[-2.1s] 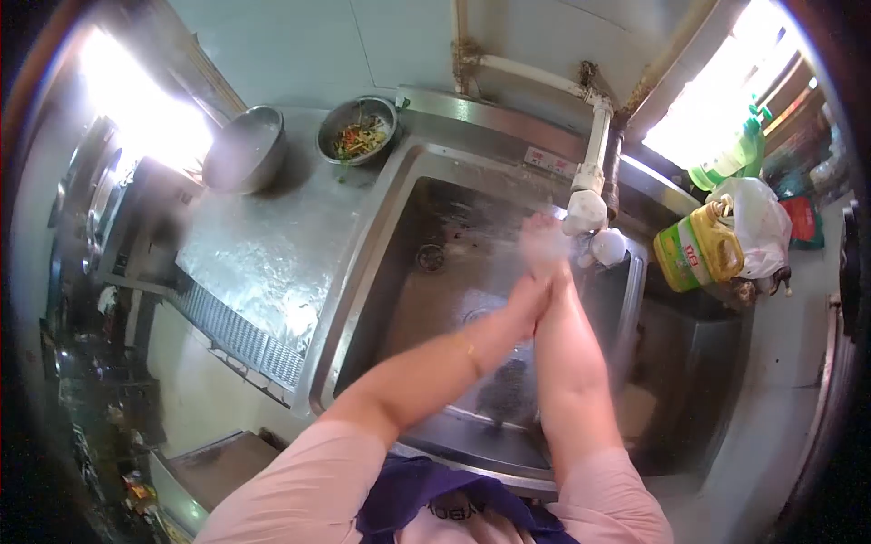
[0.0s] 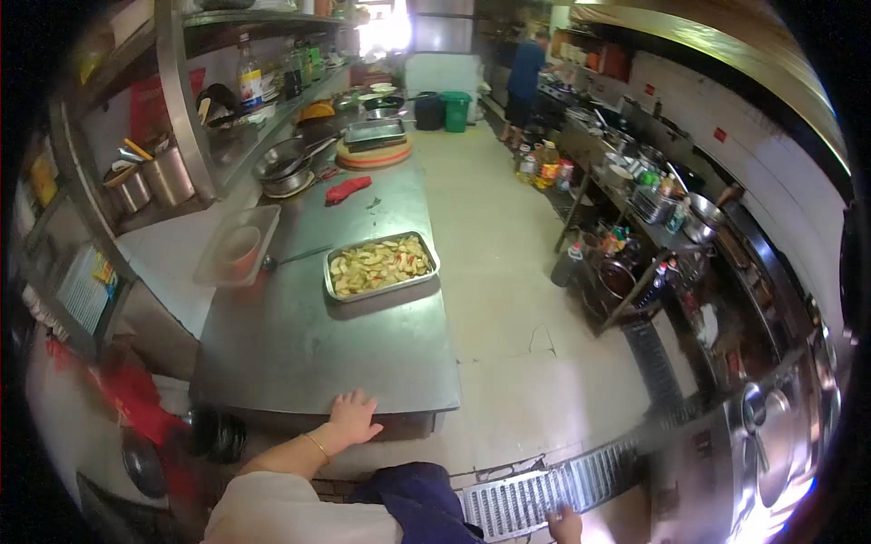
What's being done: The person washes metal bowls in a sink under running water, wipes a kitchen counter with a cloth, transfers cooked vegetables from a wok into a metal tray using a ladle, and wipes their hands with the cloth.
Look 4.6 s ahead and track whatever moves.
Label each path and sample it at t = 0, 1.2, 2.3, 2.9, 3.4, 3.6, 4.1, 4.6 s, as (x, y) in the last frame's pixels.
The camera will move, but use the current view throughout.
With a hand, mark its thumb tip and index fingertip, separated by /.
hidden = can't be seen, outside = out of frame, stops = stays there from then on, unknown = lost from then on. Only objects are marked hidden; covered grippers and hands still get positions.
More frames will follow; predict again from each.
left hand: (378, 428)/(374, 398) (503, 200)/(494, 195) (428, 110)/(420, 110) (421, 109)/(418, 111) (408, 112)/(406, 115) (389, 117)/(387, 121) stops
right hand: (547, 516)/(558, 511) (578, 258)/(580, 262) (503, 137)/(504, 139) (435, 94)/(433, 96) (414, 98)/(412, 99) (416, 94)/(415, 95) (422, 91)/(420, 91) (427, 94)/(425, 94)

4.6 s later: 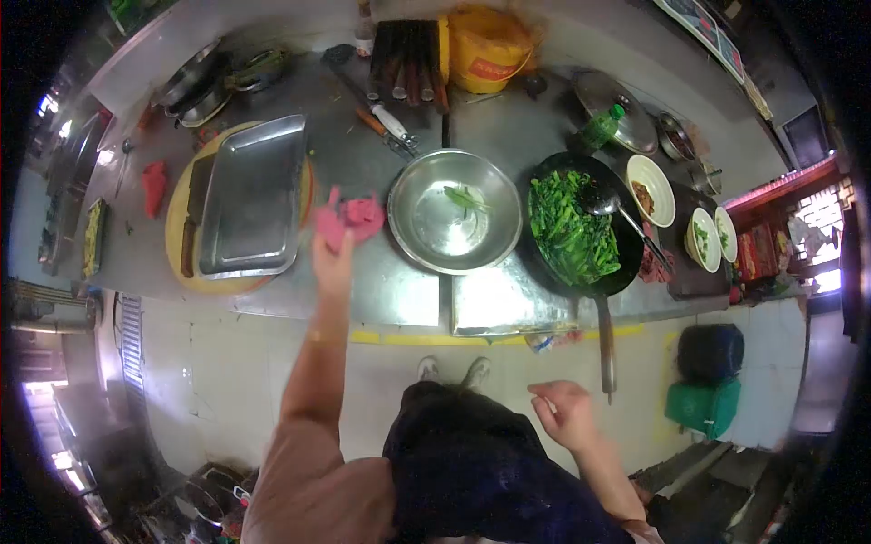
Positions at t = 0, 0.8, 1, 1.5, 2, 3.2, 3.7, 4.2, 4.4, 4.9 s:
pink cloth: (348, 219) (515, 399) (521, 397) (290, 432) (144, 417) (110, 236) stops
red cloth: (154, 188) (154, 188) (154, 188) (154, 188) (154, 188) (151, 246) (176, 159) (233, 134) (253, 127) (294, 114)
orange-handled scissors: hidden hidden hidden hidden (208, 141) (208, 141) (207, 138) (178, 174) (159, 188) (149, 200)
left hand: (350, 238)/(336, 228) (501, 420)/(503, 398) (500, 407)/(500, 384) (273, 450)/(268, 424) (117, 417)/(121, 394) (92, 237)/(93, 224) (181, 152)/(187, 144) (169, 179)/(173, 168) (154, 199)/(159, 188) (141, 211)/(146, 202)
right hand: (536, 399)/(534, 390) (525, 417)/(524, 391) (542, 412)/(539, 384) (288, 476)/(276, 466) (114, 261)/(112, 238) (148, 240)/(142, 244) (170, 138)/(178, 130) (312, 62)/(324, 55) (308, 75)/(319, 66) (283, 94)/(293, 83)

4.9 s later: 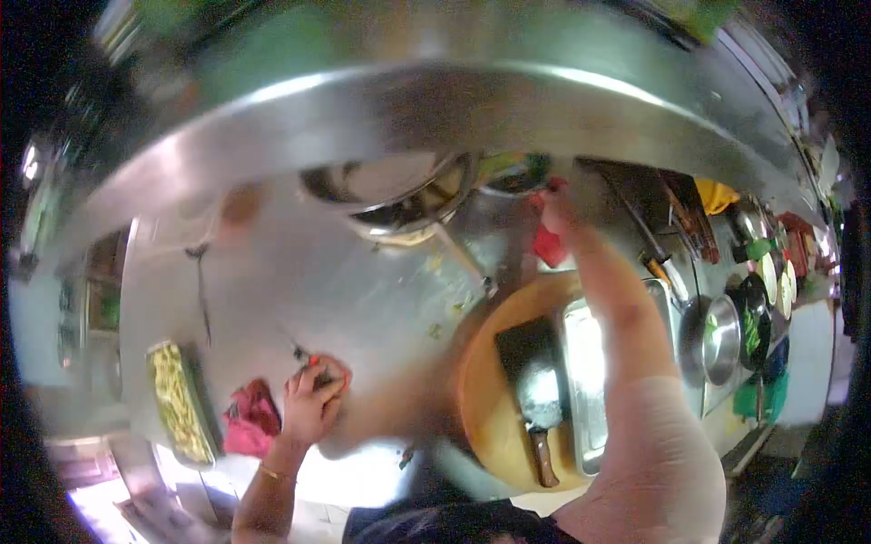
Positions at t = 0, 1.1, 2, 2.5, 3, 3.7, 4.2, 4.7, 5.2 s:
red cloth: (548, 231) (405, 294) (306, 209) (365, 412) (284, 283) (381, 351) (412, 419) (704, 458) (701, 405)
orange-handled scissors: (321, 367) (267, 326) stops
left hand: (334, 401)/(341, 385) (269, 463)/(249, 445) (264, 444)/(249, 429) (265, 448)/(247, 431) (269, 451)/(242, 429) (276, 449)/(252, 428) (300, 474)/(267, 454) (563, 528)/(573, 516) (628, 455)/(632, 447)
right hand: (534, 201)/(539, 184) (399, 263)/(389, 238) (306, 222)/(306, 214) (378, 413)/(366, 405) (304, 307)/(285, 288) (403, 372)/(389, 366) (443, 446)/(426, 430) (715, 465)/(720, 442) (722, 378)/(704, 384)

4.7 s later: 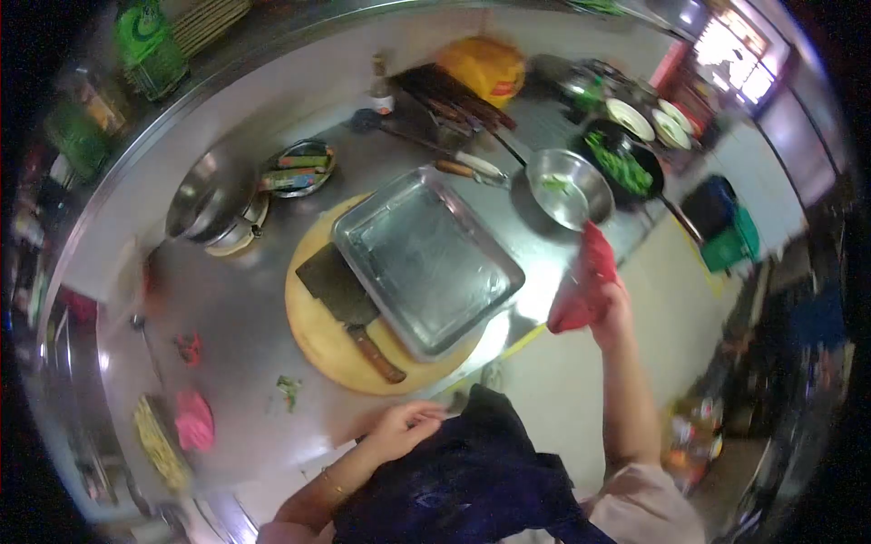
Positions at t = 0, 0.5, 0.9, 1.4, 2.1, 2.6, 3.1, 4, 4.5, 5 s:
red cloth: (582, 288) (596, 256) (617, 279) (491, 201) (417, 181) (423, 172) (462, 410) (383, 416) (336, 445) (284, 406)
round steel bowl: (568, 189) (568, 188) (566, 226) (447, 302) (459, 463) (461, 429) (476, 421) (422, 457) (368, 484) (370, 479)
left hand: (436, 423)/(444, 408) (474, 324)/(486, 318) (420, 328)/(441, 310) (475, 372)/(456, 356) (508, 484)/(495, 485) (485, 462)/(472, 461) (494, 462)/(486, 454) (447, 483)/(436, 476) (398, 509)/(384, 504) (386, 510)/(374, 497)
right hand: (599, 286)/(587, 260) (599, 218)/(580, 235) (606, 249)/(598, 254) (492, 185)/(484, 182) (421, 191)/(418, 189) (450, 176)/(434, 172) (478, 389)/(464, 392) (408, 423)/(388, 421) (340, 423)/(318, 422) (305, 403)/(287, 407)

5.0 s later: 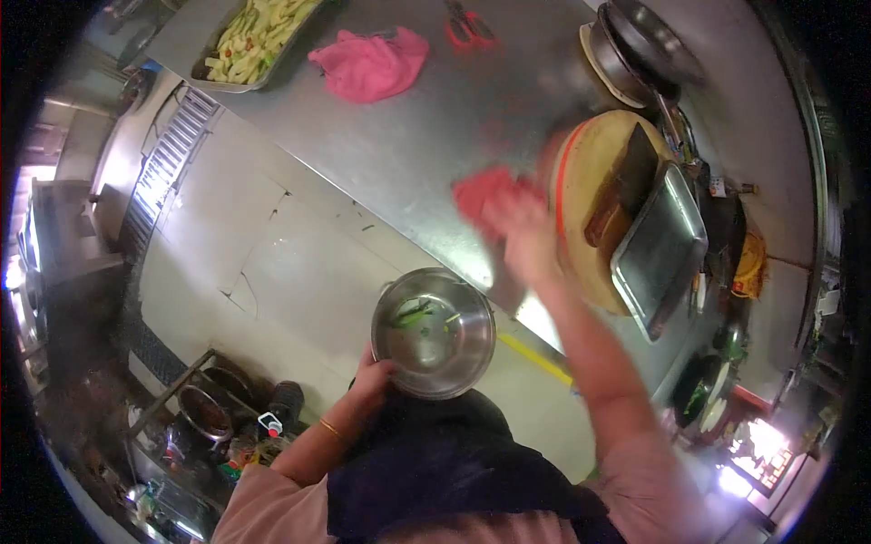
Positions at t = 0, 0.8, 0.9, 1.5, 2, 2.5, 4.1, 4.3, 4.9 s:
red cloth: (487, 199) (496, 238) (502, 293) (645, 309) (612, 344) (663, 323) (647, 346) stops
round steel bowl: (433, 333) (473, 358) (482, 364) (497, 384) (619, 426) (659, 412) (691, 284) stops
small wooden-handled knife: (694, 288) (694, 288) (694, 288) (694, 288) (694, 288) (694, 288) hidden (639, 260) outside
left hand: (396, 366)/(393, 339) (433, 384)/(436, 355) (444, 383)/(446, 356) (444, 426)/(446, 415) (578, 470)/(569, 441) (639, 443)/(628, 424) unknown
right hand: (510, 228)/(490, 204) (519, 276)/(505, 258) (515, 327)/(506, 311) (649, 336)/(652, 324) (641, 365)/(642, 360) (666, 355)/(672, 344) unknown

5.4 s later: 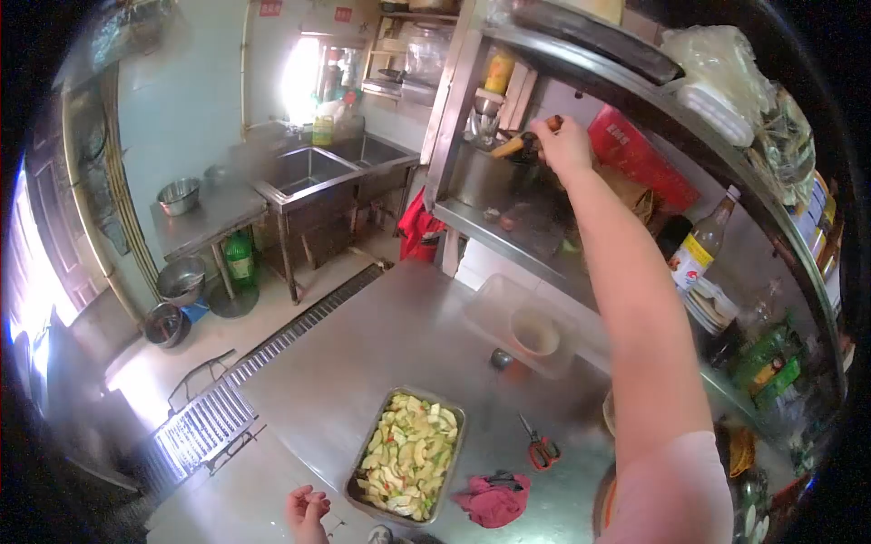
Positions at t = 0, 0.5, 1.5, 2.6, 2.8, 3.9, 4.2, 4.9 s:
red cloth: outside outside outside (724, 508) (744, 514) (730, 513) (734, 516) hidden
empty rectangular metal tray: (667, 516) (667, 516) (667, 516) outside outside hidden hidden hidden
left hand: (316, 496)/(309, 486) (346, 462)/(343, 451) (584, 535)/(588, 518) outside unknown
right hand: (540, 114)/(551, 128) (615, 317)/(630, 289) unknown

